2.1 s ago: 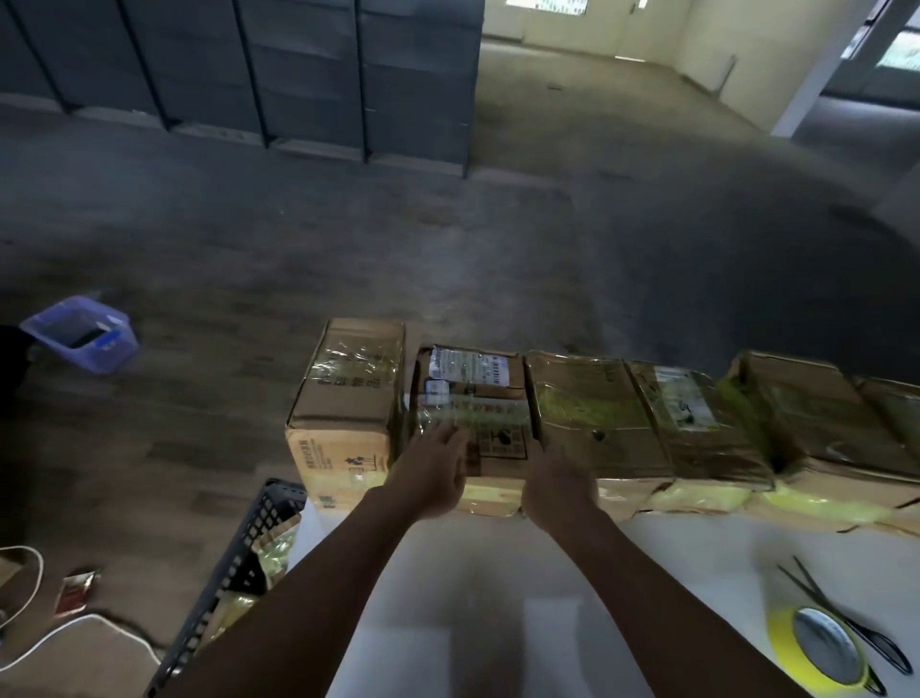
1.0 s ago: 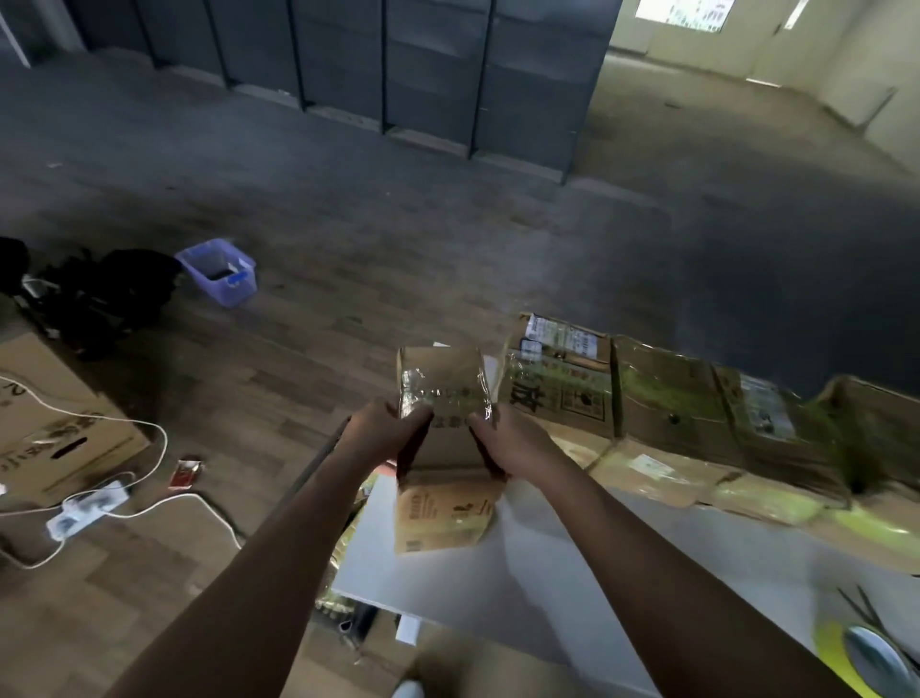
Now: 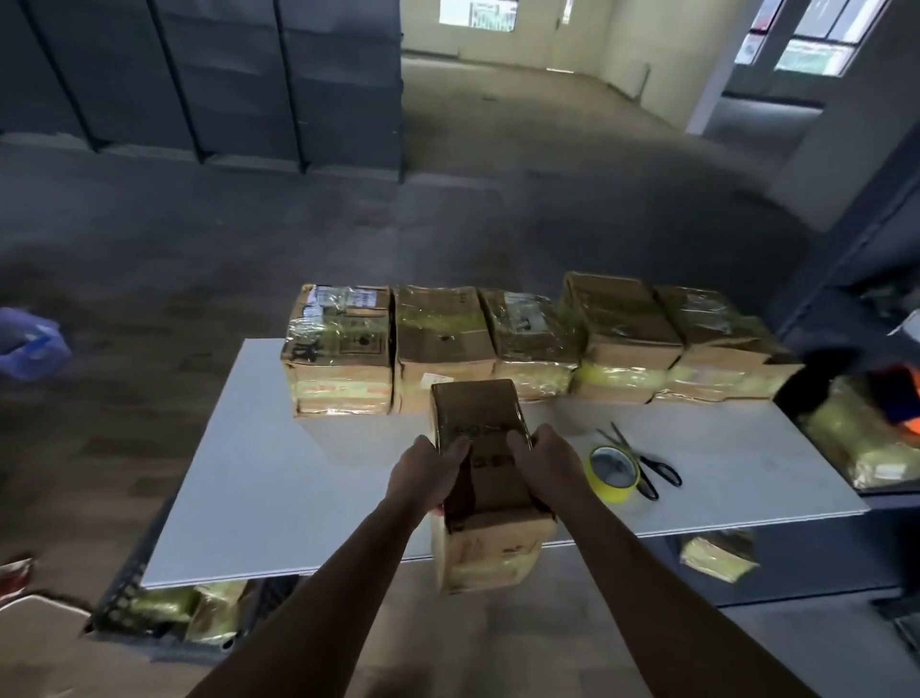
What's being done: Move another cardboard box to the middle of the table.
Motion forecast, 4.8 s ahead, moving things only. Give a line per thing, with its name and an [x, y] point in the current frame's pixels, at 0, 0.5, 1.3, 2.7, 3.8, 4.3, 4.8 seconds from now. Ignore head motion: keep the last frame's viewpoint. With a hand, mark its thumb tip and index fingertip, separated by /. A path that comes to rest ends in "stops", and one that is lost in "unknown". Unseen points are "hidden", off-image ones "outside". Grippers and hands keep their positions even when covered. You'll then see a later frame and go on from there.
brown cardboard box with handwritten shipping label: [486, 482] [446, 448] [444, 459] [471, 432] [460, 432] [434, 450] [435, 470]
left hand: [467, 436]/[439, 456] [390, 409]/[391, 402] [379, 428]/[380, 437] [427, 397]/[432, 403] [405, 400]/[394, 381] [385, 392]/[392, 416] [382, 438]/[374, 450]
right hand: [511, 431]/[530, 448] [452, 389]/[460, 407] [471, 446]/[514, 422] [465, 381]/[495, 367] [475, 389]/[473, 382] [455, 440]/[479, 412] [463, 452]/[460, 411]

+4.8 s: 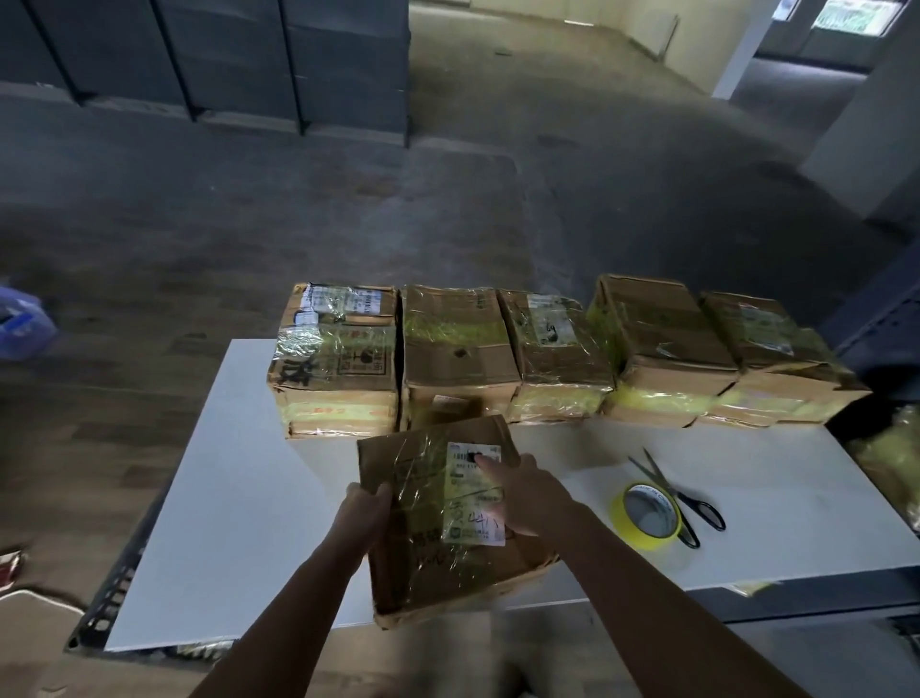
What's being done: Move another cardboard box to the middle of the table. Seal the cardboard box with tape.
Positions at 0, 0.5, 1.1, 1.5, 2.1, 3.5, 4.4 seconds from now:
brown cardboard box with handwritten shipping label: [448, 515] [451, 517] [449, 516] [453, 517] [458, 527] [474, 511] [478, 510]
yellow tape roll: [647, 515] [647, 515] [647, 515] [647, 515] [647, 515] [647, 515] [644, 495]
left hand: [388, 481]/[377, 490] [416, 498]/[375, 476] [414, 497]/[372, 477] [421, 525]/[383, 481] [383, 474]/[371, 510] [477, 473]/[476, 443] [619, 498]/[613, 497]
right hand: [483, 502]/[478, 448] [484, 500]/[490, 459] [503, 530]/[495, 462] [504, 511]/[484, 451] [505, 520]/[484, 461] [573, 487]/[560, 469] [658, 526]/[656, 522]

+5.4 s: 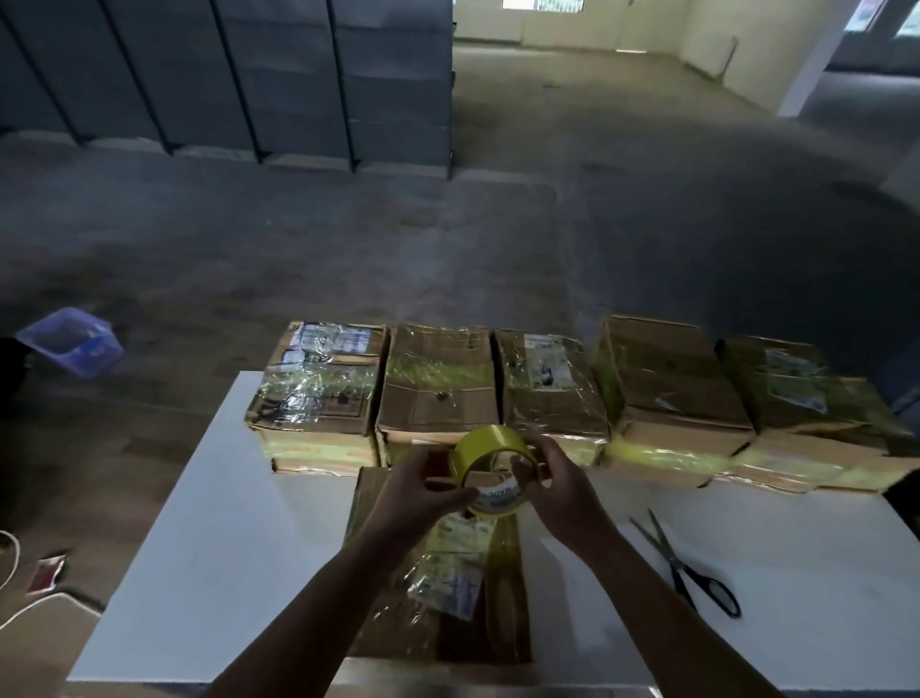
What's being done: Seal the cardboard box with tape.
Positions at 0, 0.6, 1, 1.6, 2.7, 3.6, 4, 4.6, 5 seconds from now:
yellow tape roll: [493, 469] [471, 468] [468, 483] [470, 478] [417, 442] [422, 506] [409, 507] [414, 505] [422, 504]
left hand: [471, 499]/[461, 465] [435, 466]/[438, 482] [428, 501]/[423, 504] [419, 455]/[427, 454] [389, 460]/[376, 465] [333, 485]/[332, 514] [344, 503]/[347, 524] [357, 495]/[353, 506] [379, 491]/[358, 502]
right hand: [511, 463]/[517, 434] [492, 475]/[495, 447] [492, 492]/[488, 456] [483, 462]/[483, 465] [424, 403]/[418, 437] [393, 463]/[427, 491] [383, 461]/[413, 491] [391, 460]/[420, 493] [416, 478]/[434, 499]

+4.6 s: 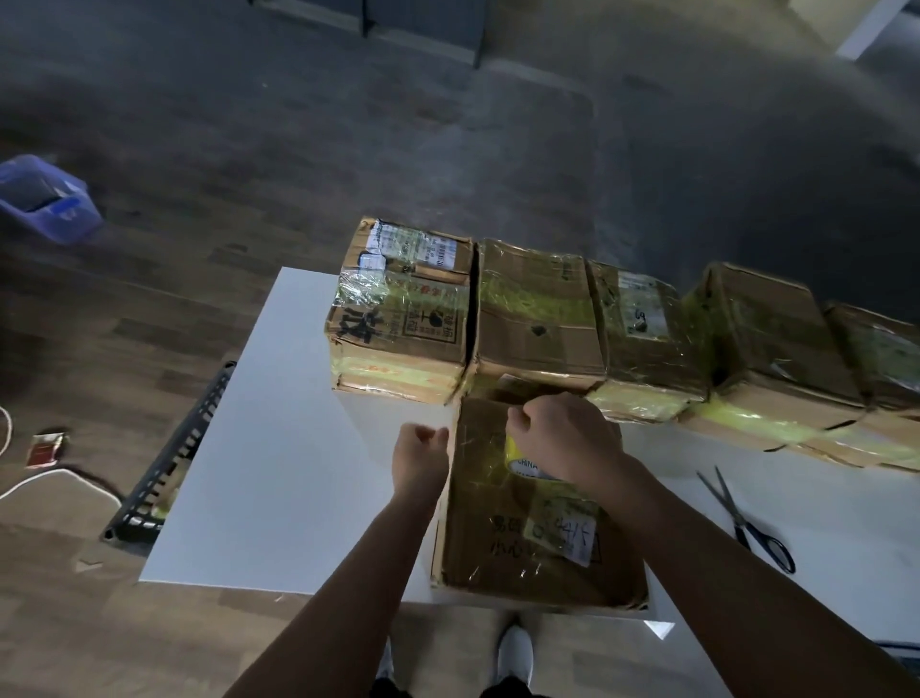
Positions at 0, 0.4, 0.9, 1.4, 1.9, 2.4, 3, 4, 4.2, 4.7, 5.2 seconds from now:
brown cardboard box with handwritten shipping label: [538, 508] [545, 509] [547, 511] [546, 512] [543, 508] [543, 508] [537, 504] [558, 477] [535, 472] [514, 464] [523, 466]
yellow tape roll: [535, 450] [548, 452] [627, 463] [668, 461] [655, 479] [651, 479] [643, 491] [600, 378] [566, 371] [587, 377] [605, 382]
left hand: [448, 427]/[438, 436] [478, 427]/[450, 435] [554, 468]/[538, 433] [585, 498]/[558, 429] [584, 494]/[554, 442] [632, 512]/[597, 448] [614, 559]/[615, 478] [516, 432]/[519, 383] [489, 431]/[491, 371] [507, 426]/[488, 355] [589, 450]/[518, 359]
right hand: [513, 400]/[542, 439] [549, 426]/[558, 448] [610, 419]/[642, 446] [643, 427]/[689, 449] [628, 446]/[672, 464] [626, 446]/[661, 468] [635, 453]/[628, 464] [618, 337]/[598, 356] [574, 329]/[574, 351] [573, 325]/[600, 360] [614, 336]/[607, 366]

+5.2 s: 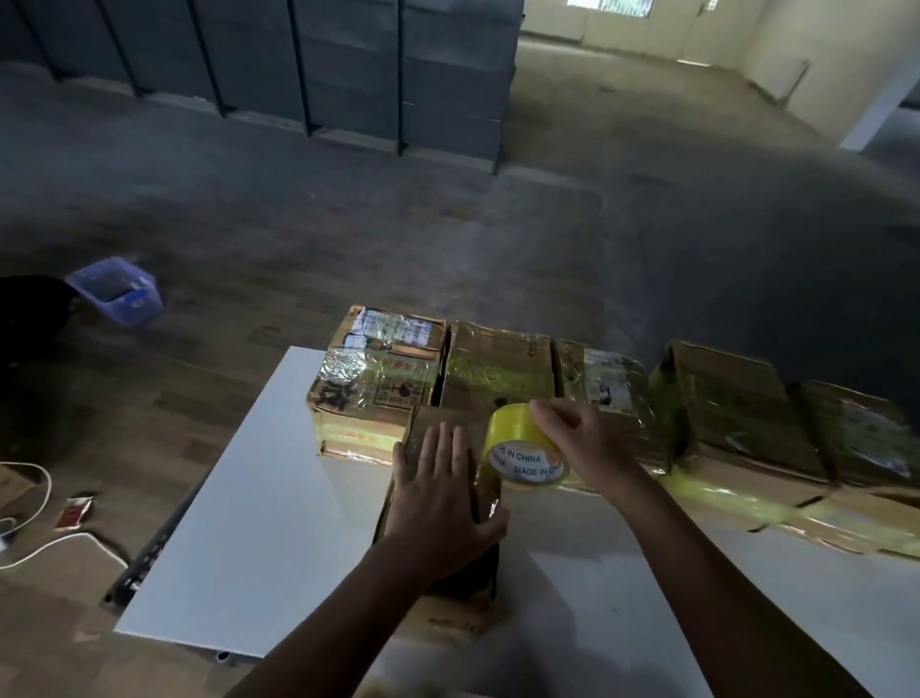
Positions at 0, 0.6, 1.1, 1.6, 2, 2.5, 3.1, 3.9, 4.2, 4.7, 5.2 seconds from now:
brown cardboard box with handwritten shipping label: [443, 521] [446, 524] [446, 540] [468, 560] [463, 570] [474, 571] stops
yellow tape roll: [525, 445] [548, 504] [530, 493] [478, 486] [453, 498] [515, 519] [557, 527] [580, 528] [582, 526] [603, 569] [585, 569]
left hand: [509, 509]/[458, 425] [525, 513]/[460, 428] [486, 498]/[436, 431] [418, 526]/[399, 489] [411, 544]/[409, 480] [425, 563]/[412, 521] [479, 568]/[450, 506] [515, 557]/[490, 498] [555, 571]/[517, 503] [565, 569]/[514, 499] [547, 582]/[530, 567]
right hand: [531, 404]/[527, 431] [536, 465]/[545, 491] [527, 453]/[543, 486] [480, 449]/[478, 467] [453, 466]/[463, 483] [497, 477]/[527, 504] [539, 494]/[569, 517] [563, 493]/[599, 518] [569, 491]/[602, 520] [583, 535]/[605, 554] [572, 527]/[583, 545]

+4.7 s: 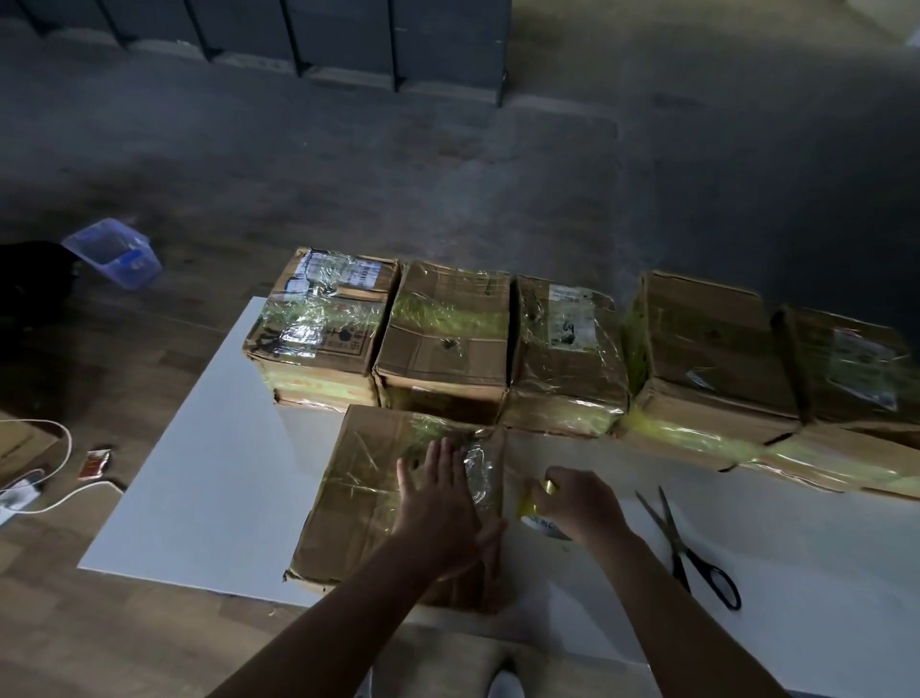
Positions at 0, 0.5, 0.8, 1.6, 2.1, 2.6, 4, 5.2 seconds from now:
brown cardboard box with handwritten shipping label: [402, 508] [402, 508] [393, 500] [404, 496] [408, 491] [407, 487] [392, 499] [406, 499]
yellow tape roll: [546, 509] [530, 509] [527, 481] [416, 401] [500, 419] [524, 436] [378, 432] [446, 454]
left hand: [501, 510]/[455, 441] [485, 522]/[475, 508] [471, 490]/[457, 423] [381, 453]/[392, 385] [417, 439]/[408, 383] [476, 482]/[442, 391] [337, 471]/[325, 424] [405, 500]/[393, 450]
right hand: [528, 477]/[550, 495] [516, 468]/[532, 486] [515, 438]/[536, 469] [420, 360]/[440, 394] [486, 367]/[515, 402] [525, 386]/[539, 428] [377, 396]/[396, 425] [452, 412]/[456, 448]

